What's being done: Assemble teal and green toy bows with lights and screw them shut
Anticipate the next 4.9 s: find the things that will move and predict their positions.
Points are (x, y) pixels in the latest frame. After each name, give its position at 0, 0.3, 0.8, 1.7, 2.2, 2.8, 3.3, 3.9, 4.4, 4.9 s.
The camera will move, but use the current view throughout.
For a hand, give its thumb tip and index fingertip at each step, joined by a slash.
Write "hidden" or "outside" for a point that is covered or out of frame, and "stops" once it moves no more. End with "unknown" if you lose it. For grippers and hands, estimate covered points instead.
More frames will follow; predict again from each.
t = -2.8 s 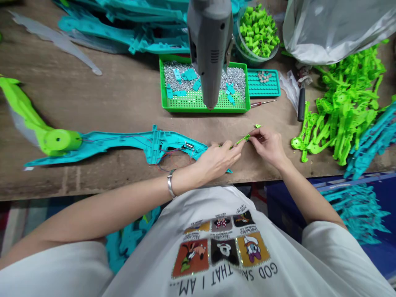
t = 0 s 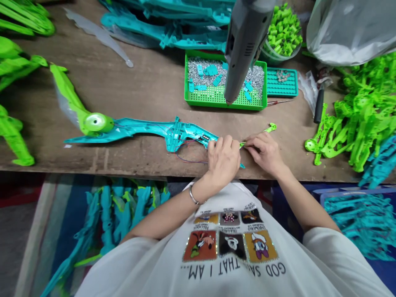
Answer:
thin red and blue light wire: (242, 143) (239, 144) (239, 143) (238, 143) (231, 146) (232, 147) (224, 145) (219, 144) (209, 137) (212, 138)
left hand: (237, 149)/(236, 151) (234, 147)/(234, 146) (234, 141)/(233, 140) (231, 144)/(230, 145) (229, 152)/(229, 155) (231, 145)/(230, 149) (216, 141)/(216, 143) (215, 144)/(215, 147) (207, 137)/(208, 137) (208, 135)/(211, 135)
right hand: (248, 145)/(246, 148) (248, 145)/(244, 148) (250, 147)/(241, 147) (245, 151)/(235, 147) (239, 151)/(230, 147) (239, 150)/(233, 149) (237, 151)/(231, 150) (230, 152)/(223, 148) (226, 153)/(217, 144) (226, 154)/(215, 144)

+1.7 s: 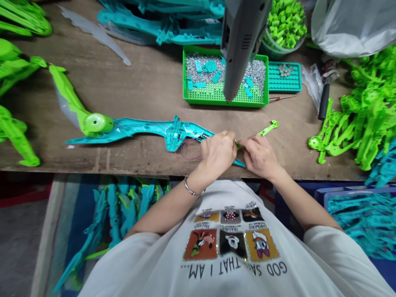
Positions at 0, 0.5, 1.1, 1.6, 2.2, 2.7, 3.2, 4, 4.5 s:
teal toy bow body: (174, 133) (174, 133) (174, 133) (174, 133) (174, 133) (170, 133) (170, 130) (173, 129) (150, 126)
green bow limb base half: (257, 137) (255, 137) (255, 137) (254, 136) (254, 136) (252, 136) (252, 137) (253, 137) (235, 141)
thin red and blue light wire: (237, 143) (230, 145) (231, 147) (223, 144) (218, 144) (208, 137) (210, 138) (214, 137) (197, 136)
left hand: (231, 143)/(230, 144) (229, 151)/(229, 154) (230, 144)/(230, 148) (216, 140)/(216, 142) (215, 143)/(215, 146) (206, 136)/(208, 136) (207, 134)/(210, 134) (208, 136)/(210, 134) (189, 134)/(194, 129)
right hand: (246, 150)/(236, 145) (240, 150)/(230, 146) (239, 149)/(233, 147) (238, 149)/(232, 149) (230, 151)/(223, 147) (226, 152)/(217, 143) (226, 153)/(215, 143) (224, 152)/(215, 143) (209, 158)/(194, 149)

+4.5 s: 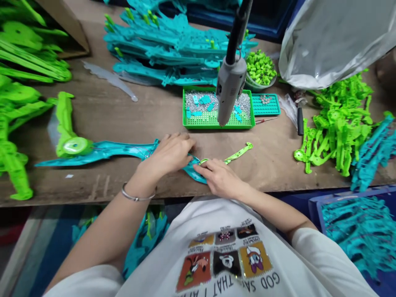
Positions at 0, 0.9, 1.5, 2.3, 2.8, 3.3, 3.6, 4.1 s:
teal toy bow body: (152, 151) (141, 153) stops
green bow limb base half: (230, 159) (218, 161) (218, 161) (213, 161) (215, 159) (221, 157) stops
translucent curved blade insert: hidden (297, 102) (234, 178) (214, 165) (217, 166) (227, 163) (226, 163) (222, 163)
thin red and blue light wire: (197, 158) (187, 165) (187, 165) (187, 165) hidden hidden hidden hidden
left hand: (188, 155)/(192, 151) (173, 168)/(175, 159) (222, 198)/(218, 180) (190, 180)/(196, 152) (197, 180)/(205, 155) (214, 174)/(223, 160) (214, 174)/(223, 159) (216, 175)/(221, 157)
right hand: (207, 177)/(193, 169) (302, 111)/(304, 103) (242, 182)/(243, 170) (226, 161)/(229, 162) (223, 161)/(229, 163) (238, 146)/(243, 158) (236, 147)/(245, 158) (222, 133)/(236, 103)

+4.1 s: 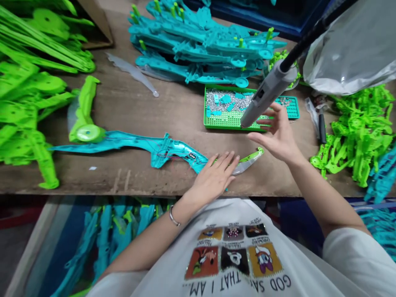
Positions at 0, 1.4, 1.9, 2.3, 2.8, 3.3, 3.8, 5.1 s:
green bow limb cover half: hidden hidden (332, 116) (280, 155) (247, 169) (241, 162) (239, 162) (248, 163)
left hand: (233, 176)/(239, 158) (215, 175)/(227, 163) (220, 173)/(231, 160) (251, 175)/(255, 153) (232, 179)/(237, 164) (224, 174)/(228, 159) (231, 176)/(228, 159) (231, 177)/(226, 171)
right hand: (247, 136)/(263, 105) (333, 107)/(339, 103) (330, 114)/(322, 109) (264, 158)/(261, 152) (267, 149)/(267, 146) (261, 148)/(260, 147) (260, 148)/(260, 148) (255, 157)/(257, 152)

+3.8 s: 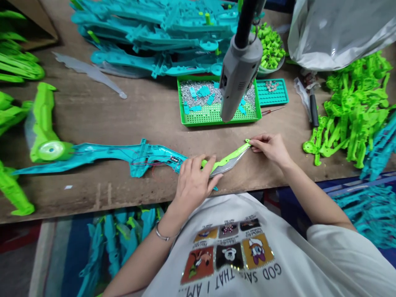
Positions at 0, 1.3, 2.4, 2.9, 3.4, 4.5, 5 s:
teal toy bow body: (140, 158) (140, 158) (149, 157) (135, 155) stops
translucent curved blade insert: (228, 166) (230, 172) (240, 159) (230, 156) (221, 155) stops
green bow limb cover half: (226, 159) (230, 165) (230, 158) (219, 155) (208, 150) stops
gray electric screwdriver: (238, 76) (238, 76) (238, 76) (238, 76) (235, 75) (224, 68) (222, 97)
left hand: (220, 175)/(215, 157) (218, 177)/(214, 170) (223, 160)/(221, 158) (211, 159)/(215, 155) (223, 172)/(215, 151) (220, 165)/(214, 148) (220, 165)/(214, 148)
right hand: (247, 141)/(248, 141) (241, 153)/(244, 147) (218, 170)/(223, 162) (238, 154)/(243, 155) (212, 110)/(222, 76) (196, 80)/(205, 75) unknown

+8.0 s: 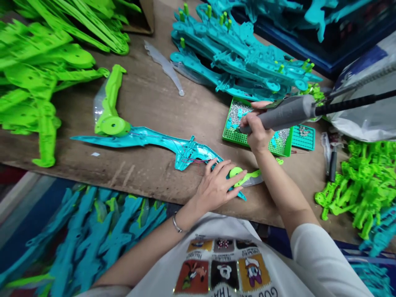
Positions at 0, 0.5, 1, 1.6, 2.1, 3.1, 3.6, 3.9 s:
teal toy bow body: (186, 153) (186, 153) (186, 153) (186, 153) (186, 153) (209, 172) (234, 185) (236, 187)
translucent curved blade insert: (254, 181) (254, 181) (254, 181) (254, 181) (254, 181) (285, 194) (304, 201) (304, 201)
green bow limb cover half: (252, 175) (252, 175) (252, 175) (252, 175) (252, 175) (281, 188) (301, 193) (301, 194)
gray electric screwdriver: (282, 115) (274, 110) (347, 174) (328, 166) (341, 158) (316, 138) stops
left hand: (240, 185)/(246, 172) (240, 186)/(246, 172) (224, 188)/(233, 176) (223, 187)/(233, 176) (224, 188)/(233, 176) (190, 180)/(197, 161) (217, 183)/(225, 172) (225, 182)/(232, 173)
right hand: (250, 113)/(251, 106) (245, 110)/(247, 106) (303, 162)/(309, 157) (294, 159)/(297, 157) (296, 164)/(297, 150) (250, 198)/(250, 180) (246, 193)/(247, 191) (250, 190)/(249, 189)

